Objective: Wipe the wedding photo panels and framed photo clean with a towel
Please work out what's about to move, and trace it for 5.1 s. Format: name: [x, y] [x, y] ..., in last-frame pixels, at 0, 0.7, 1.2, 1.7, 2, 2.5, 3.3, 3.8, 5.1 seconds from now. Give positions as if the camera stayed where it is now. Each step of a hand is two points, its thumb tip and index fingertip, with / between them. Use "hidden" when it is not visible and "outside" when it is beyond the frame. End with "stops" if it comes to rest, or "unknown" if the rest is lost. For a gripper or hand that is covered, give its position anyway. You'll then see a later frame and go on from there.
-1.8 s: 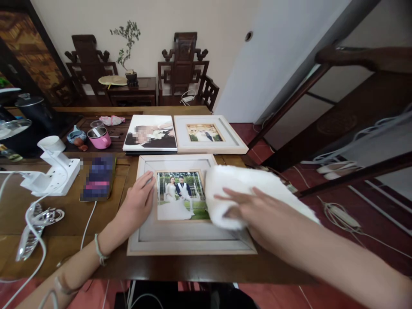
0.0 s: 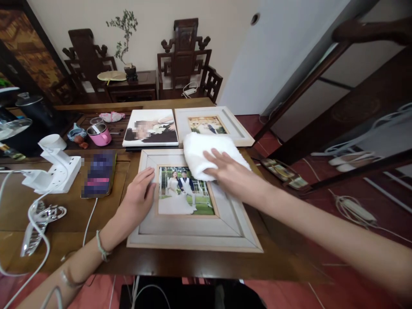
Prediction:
white fluffy towel: [214, 157] [218, 158] [232, 222] [213, 163] [235, 233] [224, 161] [216, 163] [220, 184] [211, 156]
right hand: [229, 172]/[207, 170] [220, 182]/[197, 169] [240, 252]/[204, 242] [222, 186]/[192, 181] [247, 266]/[208, 264] [222, 177]/[204, 177] [221, 182]/[196, 179] [229, 221]/[198, 212] [211, 179]/[189, 172]

